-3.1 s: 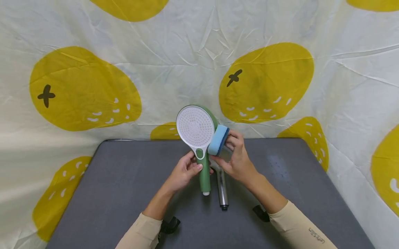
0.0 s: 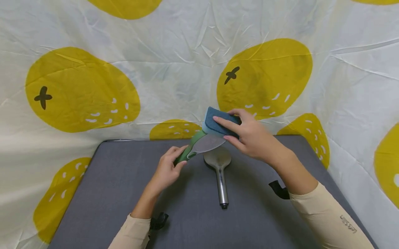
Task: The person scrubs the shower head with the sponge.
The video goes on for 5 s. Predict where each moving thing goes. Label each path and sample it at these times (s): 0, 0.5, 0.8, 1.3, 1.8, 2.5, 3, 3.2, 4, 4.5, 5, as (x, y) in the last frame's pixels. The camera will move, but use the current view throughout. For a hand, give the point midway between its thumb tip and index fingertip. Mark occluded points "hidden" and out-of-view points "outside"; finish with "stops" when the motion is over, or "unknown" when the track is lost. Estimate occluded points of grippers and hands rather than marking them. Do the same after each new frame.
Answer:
green shower head: (203, 141) (203, 139) (205, 140) (203, 140) (189, 148) (207, 132) (196, 134) (196, 134) (192, 138) (186, 143) (186, 143)
blue sponge: (221, 122) (225, 122) (235, 132) (229, 126) (206, 138) (205, 148) (226, 146) (232, 145) (239, 150) (240, 156) (239, 155)
left hand: (192, 154) (191, 153) (192, 155) (194, 154) (191, 152) (195, 152) (191, 151) (191, 152) (192, 148) (182, 141) (181, 141)
right hand: (223, 130) (232, 128) (243, 132) (230, 135) (207, 145) (208, 156) (229, 153) (236, 152) (242, 157) (244, 162) (243, 161)

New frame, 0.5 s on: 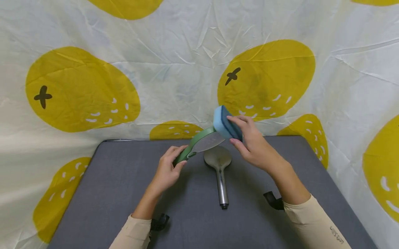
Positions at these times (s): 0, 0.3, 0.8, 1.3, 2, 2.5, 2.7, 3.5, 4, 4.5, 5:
green shower head: (203, 140) (205, 141) (204, 141) (190, 149) (207, 133) (196, 134) (196, 135) (192, 138) (186, 143) (187, 144) (191, 144)
blue sponge: (226, 124) (236, 133) (230, 128) (206, 139) (205, 149) (226, 147) (233, 146) (239, 152) (240, 157) stops
left hand: (192, 154) (193, 155) (195, 155) (192, 153) (195, 152) (191, 152) (192, 153) (193, 149) (183, 141) (182, 142) (184, 137)
right hand: (233, 129) (244, 133) (231, 136) (208, 147) (208, 157) (230, 154) (237, 153) (242, 158) (245, 163) stops

